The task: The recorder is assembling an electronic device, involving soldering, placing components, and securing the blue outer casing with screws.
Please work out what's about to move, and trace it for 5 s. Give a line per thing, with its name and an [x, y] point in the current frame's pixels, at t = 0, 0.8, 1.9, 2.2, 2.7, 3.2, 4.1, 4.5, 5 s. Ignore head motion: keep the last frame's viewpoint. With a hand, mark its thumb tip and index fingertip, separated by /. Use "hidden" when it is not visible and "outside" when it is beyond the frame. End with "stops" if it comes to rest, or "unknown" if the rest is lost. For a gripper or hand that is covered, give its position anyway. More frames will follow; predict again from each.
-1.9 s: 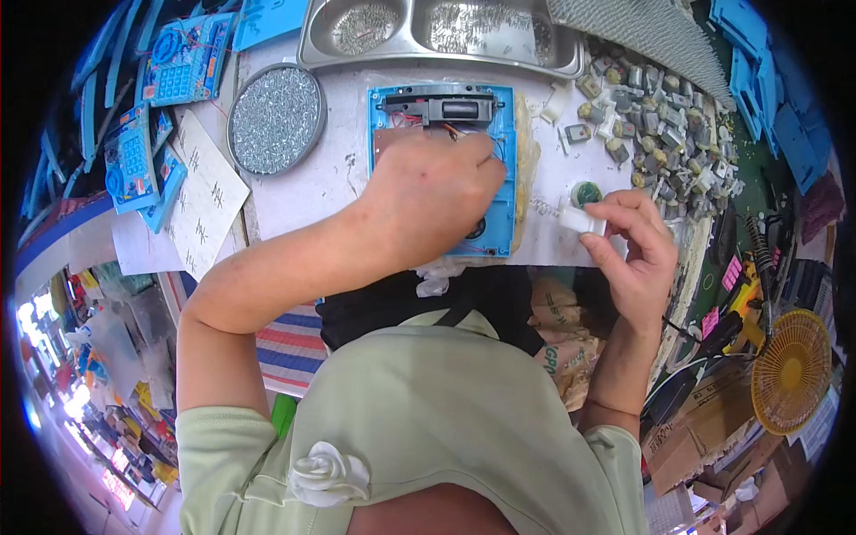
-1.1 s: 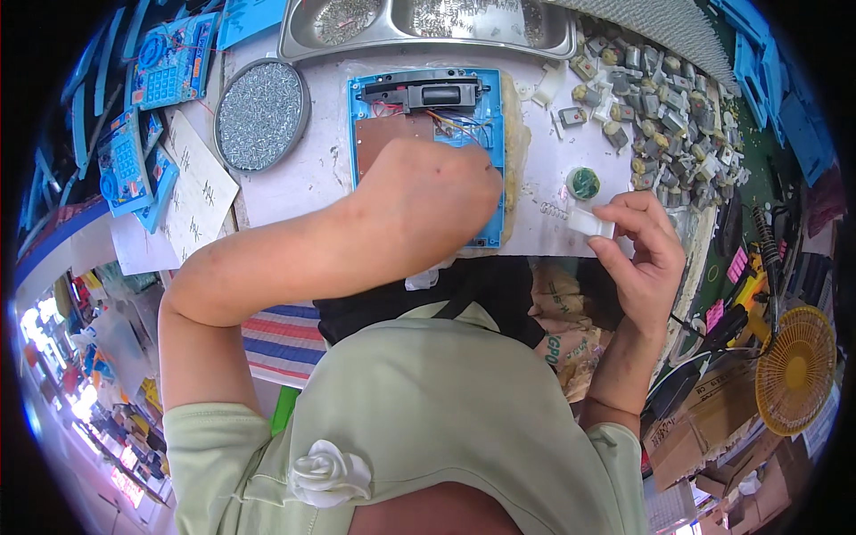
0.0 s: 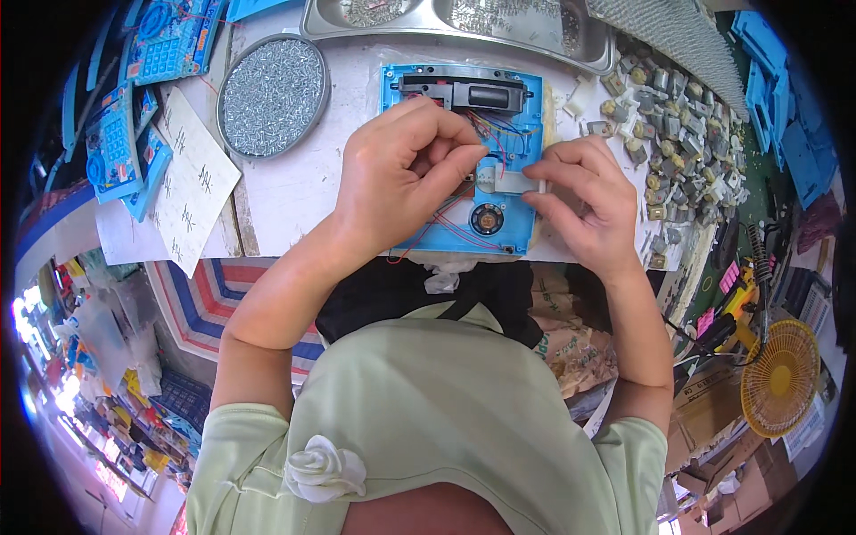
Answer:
white translucent plastic piece: [511, 181] [492, 181] [503, 182] stops
small silver motor: hidden hidden [586, 218] [640, 223] [627, 202] [613, 192] [528, 229] [521, 245] [520, 271]
left hand: [469, 152]/[466, 146] [465, 154]/[459, 150] [558, 244]/[545, 230] [528, 30]/[541, 27] [522, 27]/[516, 17] [459, 190]/[455, 167] [492, 251]/[493, 236] [495, 243]/[498, 235] [489, 262]/[495, 258]
right hand: [529, 199]/[532, 173] [524, 213]/[513, 185] [556, 250]/[597, 188] [623, 247]/[648, 196] [619, 222]/[631, 189] [617, 202]/[612, 169] [524, 259]/[522, 202] [526, 258]/[538, 237] [523, 281]/[529, 274]

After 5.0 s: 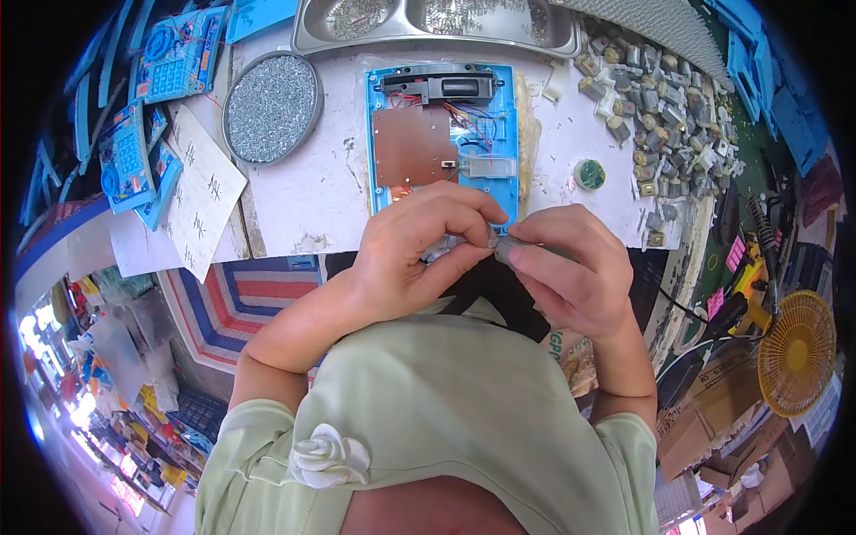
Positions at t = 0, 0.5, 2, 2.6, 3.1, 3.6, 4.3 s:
small silver motor: [507, 249] [530, 220] hidden hidden hidden hidden hidden
yellow wires: [459, 116] [459, 116] [427, 136] [474, 124] [473, 117] [472, 125] [458, 121]
left hand: [478, 244]/[481, 237] [462, 208]/[461, 186] [414, 173]/[431, 145] [446, 136]/[436, 117] [448, 128]/[451, 115] [449, 113]/[452, 100] [400, 136]/[399, 129]
right hand: [512, 260]/[513, 248] [537, 226]/[541, 203] [456, 134]/[438, 116] [484, 126]/[477, 111] [491, 120]/[487, 106] [481, 101]/[469, 82] [482, 142]/[481, 130]

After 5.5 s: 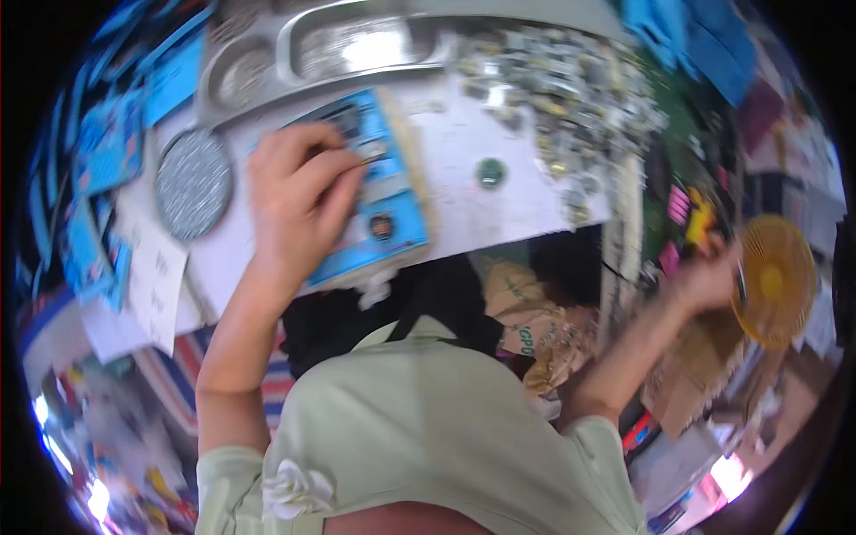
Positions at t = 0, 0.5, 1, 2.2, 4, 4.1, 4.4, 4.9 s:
black soldering iron: [737, 261] [518, 205] [470, 204] [482, 202] [459, 193] stops
left hand: [357, 172]/[353, 163] [362, 177]/[358, 165] [358, 177]/[357, 168] [359, 173]/[358, 164] [360, 165]/[363, 150] stops
right hand: [730, 240]/[721, 238] [535, 226]/[534, 196] [483, 227]/[481, 197] [491, 231]/[496, 198] [467, 215]/[470, 186] [468, 215]/[471, 187] [470, 214]/[475, 189] [474, 215]/[480, 189]

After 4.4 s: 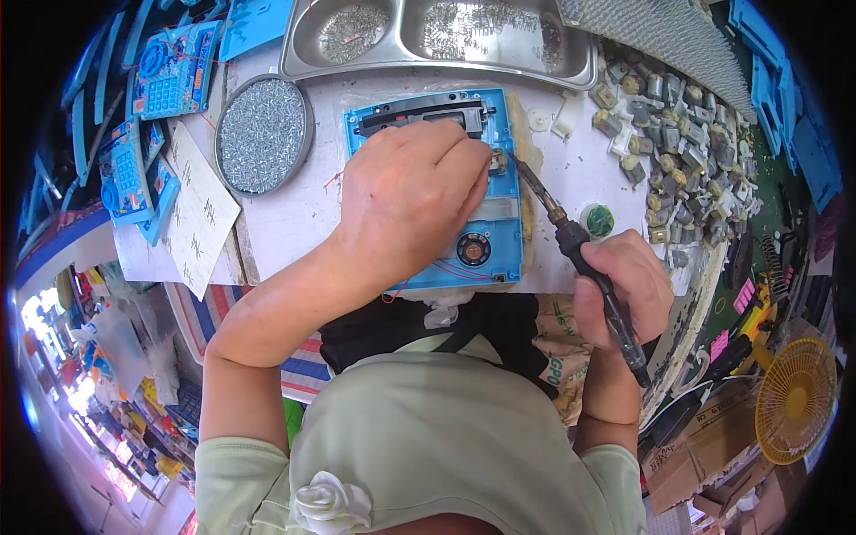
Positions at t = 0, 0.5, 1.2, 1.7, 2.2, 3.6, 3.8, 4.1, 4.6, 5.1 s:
black soldering iron: [575, 243] [579, 245] [605, 221] [493, 101] [491, 110] [499, 124] [486, 114] [489, 106] [575, 201] [528, 230]
left hand: [468, 169]/[478, 156] [472, 169]/[480, 153] [419, 158]/[420, 148] [436, 159]/[444, 141] [425, 166]/[421, 160] [426, 165]/[426, 160] [432, 164]/[431, 160] [433, 164]/[432, 162] [427, 153]/[413, 150] [425, 150]/[410, 150]
right hand: [576, 269]/[592, 246] [580, 272]/[596, 248] [605, 263]/[630, 218] [468, 160]/[467, 85] [466, 162]/[466, 93] [467, 171]/[481, 100] [452, 162]/[463, 86] [452, 152]/[465, 78] [547, 225]/[590, 191] [515, 242]/[536, 216]

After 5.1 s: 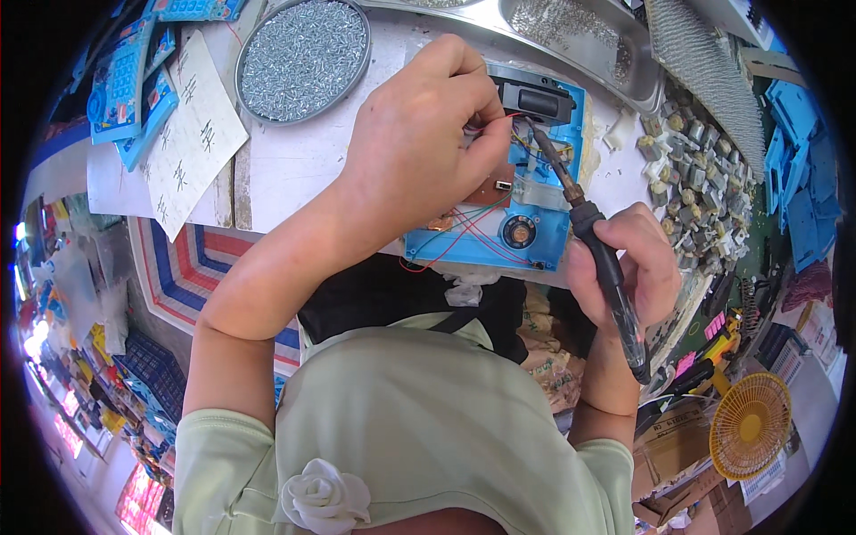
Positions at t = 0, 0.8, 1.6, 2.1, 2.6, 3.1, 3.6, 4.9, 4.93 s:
black soldering iron: [590, 227] [595, 231] [588, 219] [587, 213] [615, 239] [637, 245] [660, 213] [607, 284] [607, 284]
red and blue wires: [515, 116] [512, 117] [507, 117] [508, 117] [506, 117] [495, 122] hidden [492, 117] [492, 117]
left hand: [496, 122]/[482, 117] [498, 123]/[482, 117] [497, 123]/[485, 117] [498, 123]/[485, 119] [502, 122]/[486, 121] [502, 137]/[491, 127] [517, 179]/[522, 172] [502, 209]/[514, 204] [502, 209]/[514, 204]
right hand: [568, 235]/[606, 218] [576, 237]/[604, 225] [572, 220]/[596, 205] [570, 216]/[596, 202] [595, 245]/[630, 231] [620, 254]/[658, 242] [609, 236]/[656, 201] [606, 298]/[617, 273] [605, 297]/[617, 273]

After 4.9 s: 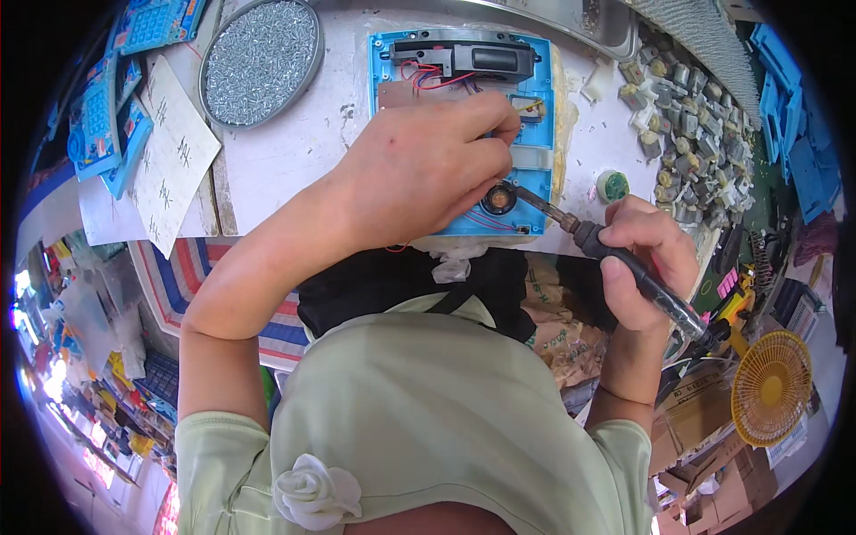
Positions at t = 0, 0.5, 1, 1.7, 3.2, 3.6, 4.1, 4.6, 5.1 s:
black soldering iron: [597, 242] [619, 253] [623, 255] [608, 248] [767, 299] stops
left hand: [479, 177]/[489, 169] [480, 177]/[490, 169] [477, 180]/[488, 173] [468, 194]/[490, 177] [409, 215]/[387, 170] [401, 250]/[392, 232] [401, 235]/[402, 217] [442, 190]/[455, 163] [491, 135]/[522, 104]
right hand: [601, 259]/[610, 231] [621, 270]/[632, 243] [625, 271]/[635, 243] [606, 259]/[615, 231] [626, 250]/[642, 231] [424, 241]/[412, 225] [554, 195]/[574, 178] [554, 127]/[572, 137] [544, 124]/[562, 133]

